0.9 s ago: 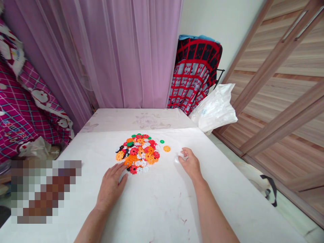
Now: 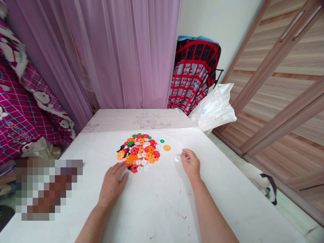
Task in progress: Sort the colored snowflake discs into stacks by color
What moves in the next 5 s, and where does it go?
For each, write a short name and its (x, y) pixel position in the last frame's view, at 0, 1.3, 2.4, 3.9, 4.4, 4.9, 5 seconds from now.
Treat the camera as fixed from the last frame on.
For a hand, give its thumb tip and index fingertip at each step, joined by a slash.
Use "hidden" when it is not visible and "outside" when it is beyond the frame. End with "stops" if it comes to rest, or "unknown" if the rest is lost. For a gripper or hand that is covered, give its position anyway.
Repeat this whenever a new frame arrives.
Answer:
white snowflake disc: (184, 156) (178, 159) stops
red snowflake disc: (156, 154) (159, 160) (149, 175) stops
orange snowflake disc: hidden hidden (155, 159) (162, 160) (166, 147) stops
right hand: (183, 155)/(182, 151) (158, 159)/(156, 155) (154, 170)/(152, 166) (162, 163)/(163, 153) (166, 150)/(170, 139) (168, 149)/(171, 140) (171, 152)/(174, 142)

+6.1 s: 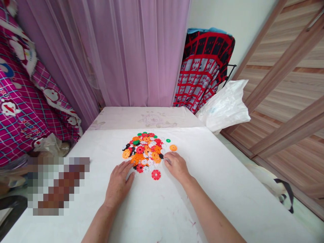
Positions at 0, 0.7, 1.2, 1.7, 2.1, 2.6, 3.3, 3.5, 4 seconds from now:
white snowflake disc: hidden (164, 148) (188, 157) (185, 159) stops
right hand: (168, 160)/(164, 157) (166, 154)/(164, 146) (189, 158)/(187, 155) (187, 160)/(184, 157) (169, 162)/(164, 161) (162, 159)/(157, 156) (166, 164)/(162, 160) (163, 163)/(161, 159) (162, 163)/(161, 159)

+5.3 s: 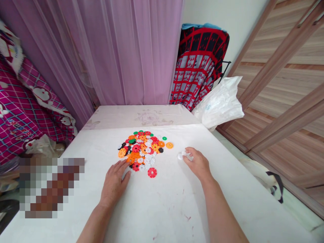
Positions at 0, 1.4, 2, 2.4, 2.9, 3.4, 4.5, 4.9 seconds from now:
white snowflake disc: hidden (153, 161) (162, 162) (170, 158) (182, 154) stops
white snowflake disc: hidden hidden hidden hidden hidden hidden (150, 158) (159, 157)
right hand: (185, 156)/(184, 150) (154, 163)/(154, 160) (165, 164)/(162, 161) (170, 160)/(169, 151) (183, 157)/(183, 148) (181, 157)/(182, 149) (152, 161)/(150, 157) (160, 158)/(158, 155)

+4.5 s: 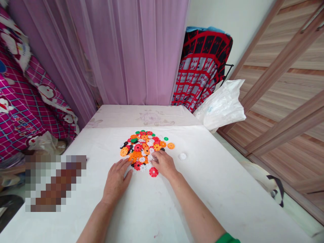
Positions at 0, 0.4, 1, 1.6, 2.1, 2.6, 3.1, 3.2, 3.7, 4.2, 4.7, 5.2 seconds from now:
white snowflake disc: (151, 158) (160, 157) (163, 161) (163, 163) (169, 160) (184, 154) (184, 154) (182, 156) (182, 156) hidden hidden hidden
white snowflake disc: hidden hidden hidden hidden hidden hidden hidden hidden (152, 153) (162, 156) (185, 154) (183, 155)
right hand: (153, 161)/(151, 157) (161, 158)/(159, 155) (164, 163)/(162, 162) (165, 166)/(161, 162) (169, 162)/(167, 158) (184, 156)/(185, 152) (184, 156)/(184, 151) (184, 155)/(183, 151) (155, 156)/(149, 151) (163, 158)/(159, 153) (186, 156)/(187, 150) (184, 157)/(183, 151)

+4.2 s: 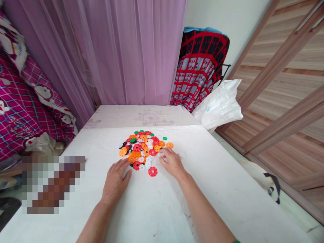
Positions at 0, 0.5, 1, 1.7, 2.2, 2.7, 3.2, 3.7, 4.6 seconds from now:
white snowflake disc: (161, 155) (184, 153) (182, 155) stops
white snowflake disc: hidden hidden hidden (149, 162) (158, 158) (160, 157) (163, 162) (162, 164) (164, 167)
right hand: (162, 158)/(158, 153) (185, 156)/(186, 150) (183, 157)/(182, 150) (149, 166)/(148, 158) (164, 159)/(160, 158) (163, 160)/(163, 156) (165, 166)/(163, 161) (164, 167)/(161, 161) (166, 171)/(165, 165)

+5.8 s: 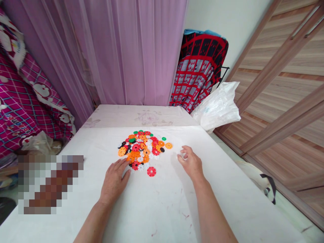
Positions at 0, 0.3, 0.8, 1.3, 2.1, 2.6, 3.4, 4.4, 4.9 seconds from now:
white snowflake disc: (182, 155) (182, 154) (186, 154) (190, 154) stops
black snowflake disc: (162, 150) (162, 150) (162, 150) (162, 150) (162, 150) (162, 150) (162, 150) (164, 153) (151, 157)
left hand: (128, 170)/(130, 162) (128, 170)/(130, 162) (128, 170)/(130, 162) (128, 170)/(130, 161) (128, 169)/(130, 161) (128, 168)/(130, 161) (124, 168)/(129, 161) (124, 162)/(126, 155) (125, 163)/(127, 158)
right hand: (178, 156)/(180, 148) (182, 156)/(183, 148) (169, 161)/(167, 155) (165, 162)/(166, 152) (163, 166)/(158, 161) (150, 176)/(150, 167) (151, 172)/(148, 167) (163, 153)/(160, 151) (161, 152)/(159, 151)

